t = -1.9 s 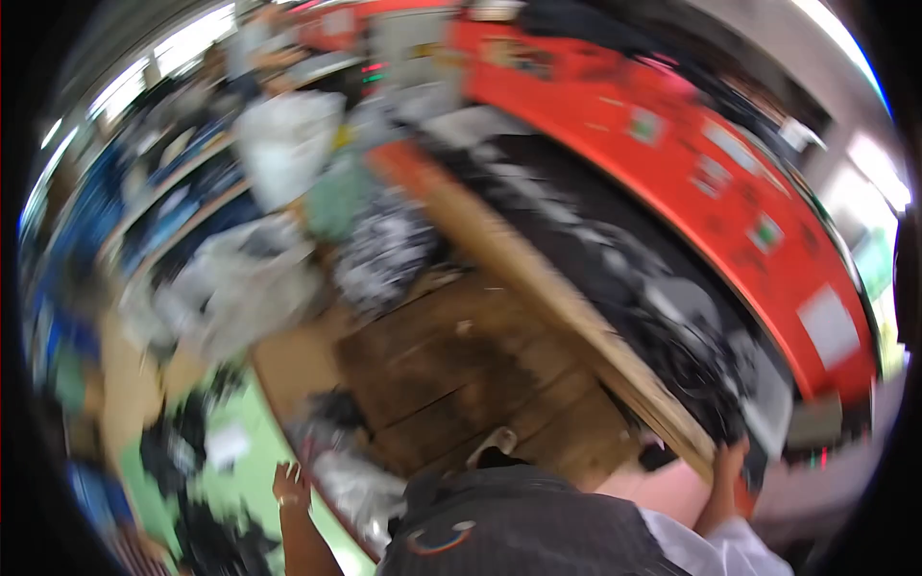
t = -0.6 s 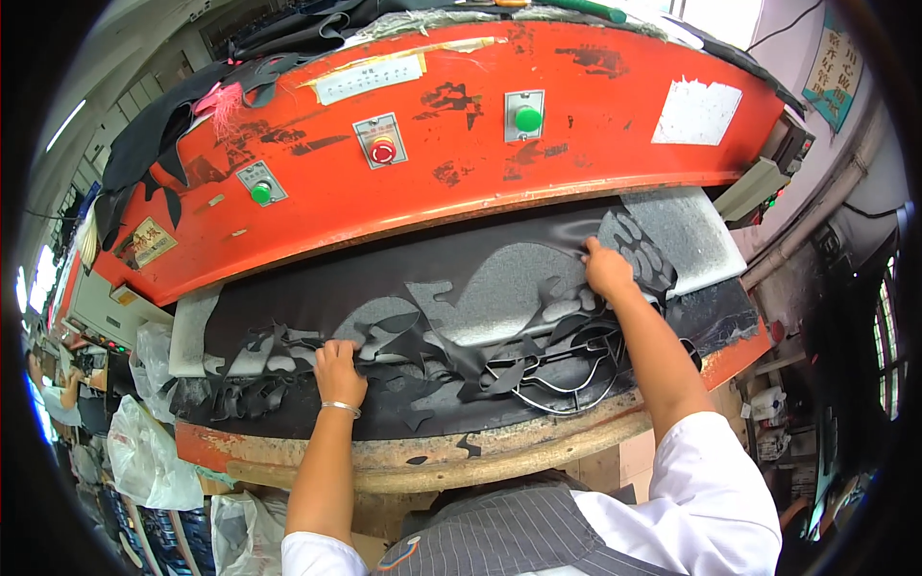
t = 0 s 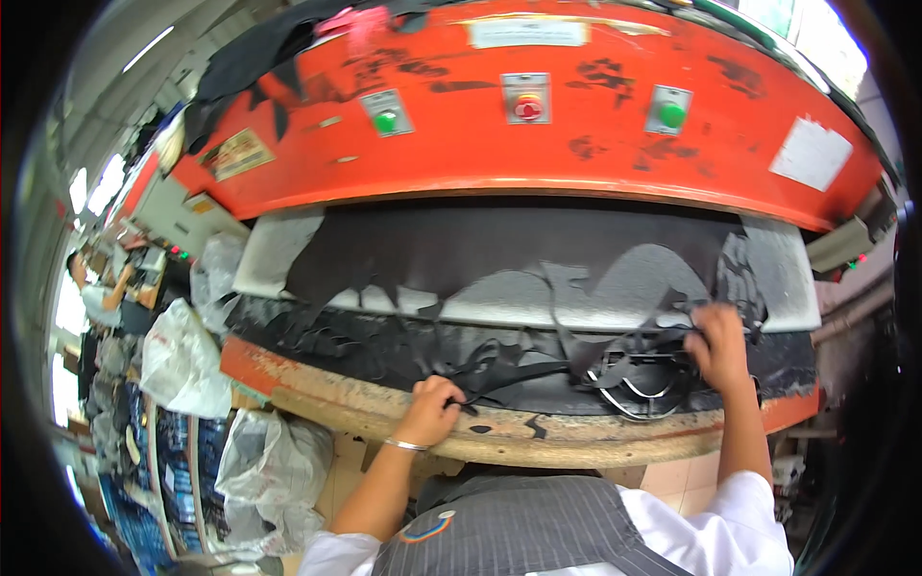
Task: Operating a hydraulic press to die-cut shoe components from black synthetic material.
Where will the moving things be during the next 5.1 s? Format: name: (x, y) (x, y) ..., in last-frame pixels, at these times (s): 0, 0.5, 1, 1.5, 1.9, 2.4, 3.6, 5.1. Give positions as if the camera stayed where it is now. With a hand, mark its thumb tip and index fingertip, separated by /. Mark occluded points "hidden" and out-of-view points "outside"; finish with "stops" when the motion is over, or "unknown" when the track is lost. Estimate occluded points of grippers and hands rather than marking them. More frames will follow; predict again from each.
curved steel cutting die: (641, 382) (622, 401) (431, 412) (345, 255) (356, 241) (372, 248) hidden (349, 257)
black synthetic sheet with cutouts: (511, 274) (441, 268) (373, 251) stops
left hand: (453, 407)/(458, 400) (402, 395)/(410, 382) (337, 391)/(364, 365) (294, 252)/(292, 234) (303, 256)/(302, 237) (324, 229)/(323, 212) (298, 240)/(299, 241) (313, 295)/(313, 276)
right hand: (688, 343)/(695, 313) (619, 442)/(642, 428) (388, 455)/(418, 437) (309, 290)/(309, 277) (321, 274)/(321, 259) (364, 277)/(372, 259) (688, 154)/(743, 201) (313, 271)/(315, 267)

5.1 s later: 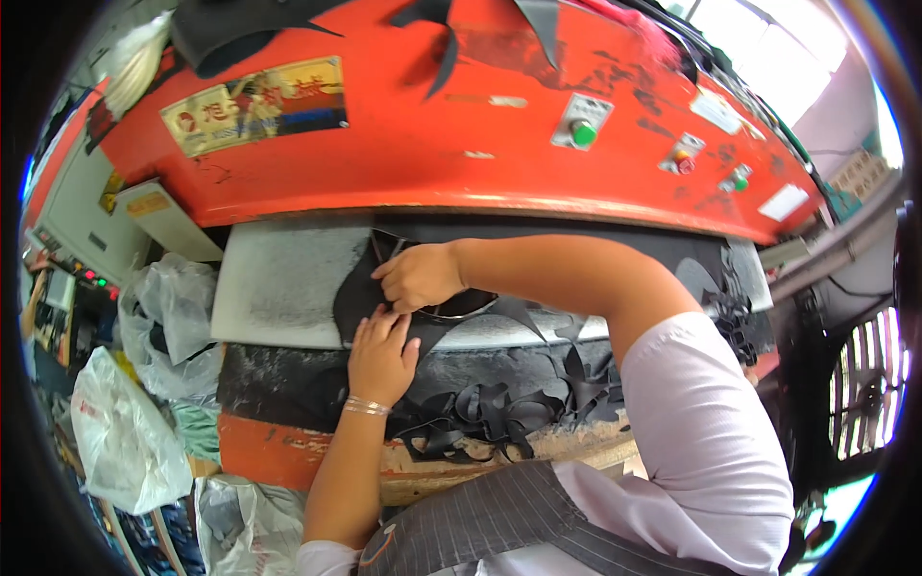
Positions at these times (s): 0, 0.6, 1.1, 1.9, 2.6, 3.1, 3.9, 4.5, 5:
curved steel cutting die: (432, 281) (504, 243) (504, 249) (510, 260) hidden hidden (502, 261) (550, 306) (624, 240)
left hand: (414, 344)/(406, 315) (422, 288)/(412, 255) (419, 275)/(415, 265) (418, 279)/(410, 262) (704, 292)/(684, 306) (568, 474)/(554, 469) (488, 412)/(483, 395) (523, 324)/(544, 304) (582, 284)/(572, 272)
right hand: (409, 308)/(407, 301) (531, 225)/(540, 225) (559, 294)/(566, 248) (571, 310)/(574, 259) (802, 249)/(801, 246) (589, 470)/(588, 430) (525, 296)/(529, 241) (596, 394)/(599, 305) (645, 291)/(639, 254)

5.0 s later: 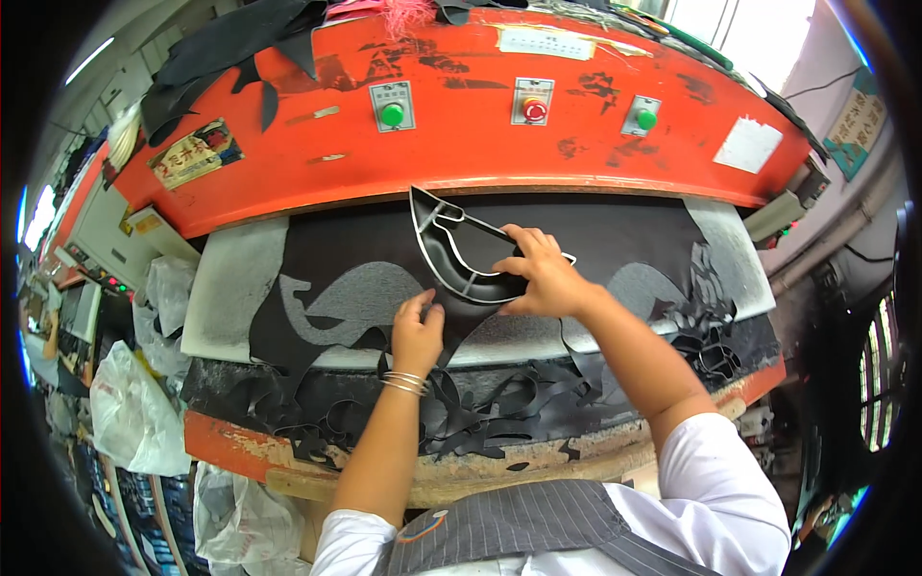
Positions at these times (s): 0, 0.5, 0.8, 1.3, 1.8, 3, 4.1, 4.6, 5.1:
curved steel cutting die: (473, 256) (469, 280) (470, 274) (473, 279) hidden (472, 269) (527, 244) (528, 245) (519, 262)
left hand: (433, 306)/(432, 293) (450, 324)/(439, 307) (452, 320)/(440, 305) (443, 319)/(427, 300) (407, 266)/(391, 284) (478, 366)/(464, 340) (450, 275)/(448, 265) (449, 271)/(446, 266) (444, 279)/(437, 270)
right hand: (509, 314)/(496, 271) (509, 314)/(497, 266) (506, 314)/(518, 262) (510, 307)/(534, 250) (749, 219)/(759, 212) (451, 307)/(437, 304) (576, 262)/(578, 228) (574, 280)/(580, 236) (580, 281)/(594, 249)

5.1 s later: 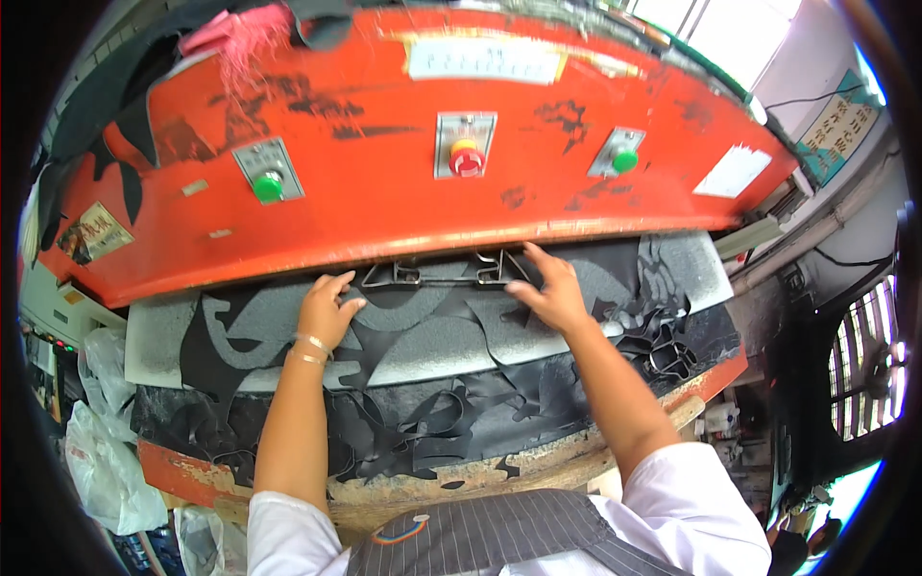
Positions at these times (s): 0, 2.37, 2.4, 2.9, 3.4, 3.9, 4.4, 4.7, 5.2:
curved steel cutting die: (444, 271) (456, 296) (458, 300) (627, 278) (553, 245) (540, 239) (543, 240) (544, 244) (556, 248)
left hand: (360, 297)/(353, 286) (391, 329)/(378, 302) (397, 347)/(380, 317) (600, 374)/(605, 349) (535, 296)/(528, 275) (531, 295)/(522, 280) unknown
right hand: (513, 289)/(531, 251) (591, 436)/(570, 389) (582, 445)/(553, 396) (609, 334)/(594, 284) (583, 290)/(568, 256) (568, 277)/(565, 235) (571, 273)/(580, 251) (574, 279)/(580, 240) (644, 205)/(655, 207)

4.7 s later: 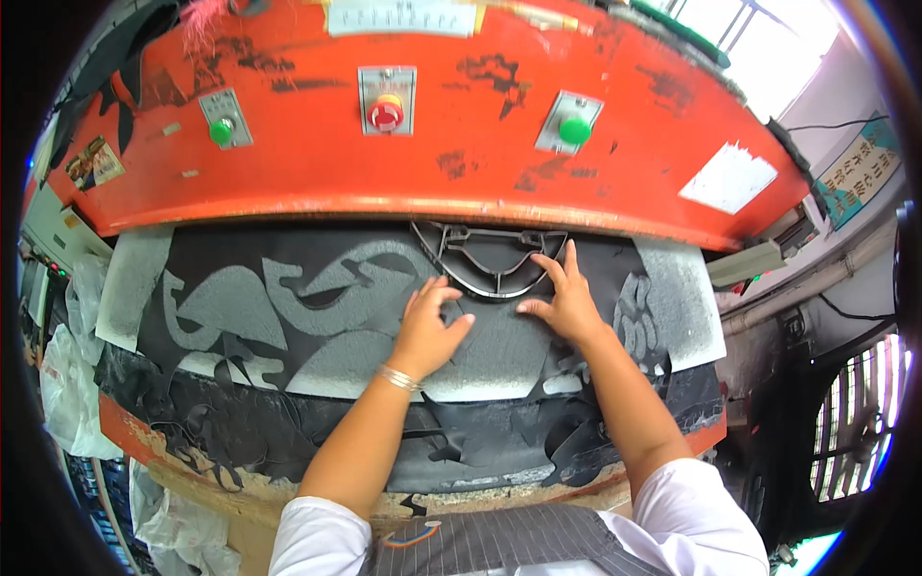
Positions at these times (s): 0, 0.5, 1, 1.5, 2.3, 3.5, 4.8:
curved steel cutting die: (493, 259) (502, 266) (514, 275) (527, 285) (506, 220) (588, 246) (576, 219)
left hand: (467, 318)/(455, 296) (166, 221)/(176, 240) (478, 543)/(470, 536) (488, 527)/(474, 524) (486, 329)/(478, 296) (491, 334)/(484, 307) (471, 235)/(464, 229)
right hand: (523, 305)/(538, 261) (605, 223)/(620, 228) (515, 554)/(510, 524) (535, 533)/(529, 519) (441, 268)/(436, 263) (622, 238)/(624, 233) (609, 264)/(608, 232)

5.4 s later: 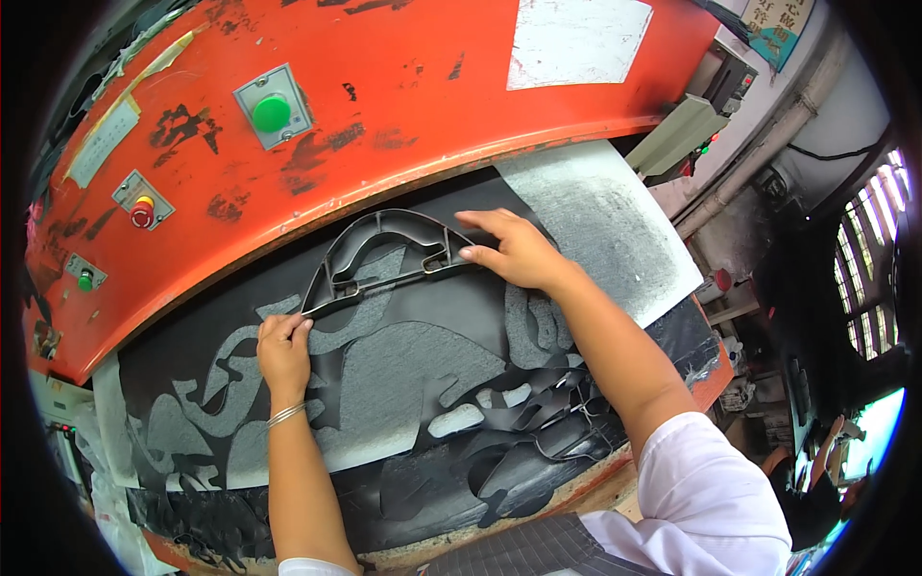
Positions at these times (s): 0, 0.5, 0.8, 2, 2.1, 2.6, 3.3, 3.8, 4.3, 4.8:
curved steel cutting die: (386, 259) (381, 249) (401, 268) (468, 242) (465, 241) (472, 234) (475, 232) (469, 234) (465, 241) (451, 265)
left hand: (305, 324)/(301, 319) (305, 322)/(299, 317) (314, 330)/(303, 320) (392, 316)/(379, 299) (392, 313)/(380, 306) (387, 309)/(375, 293) (387, 308)/(373, 290) (387, 310)/(375, 293) (386, 316)/(377, 298) (392, 340)/(371, 309)
right hand: (468, 256)/(461, 217) (333, 260)/(335, 255) (363, 223)/(361, 216) (511, 267)/(505, 232) (505, 256)/(503, 228) (507, 259)/(506, 231) (512, 256)/(501, 214) (510, 257)/(503, 219) (512, 262)/(507, 224) (515, 277)/(507, 230)

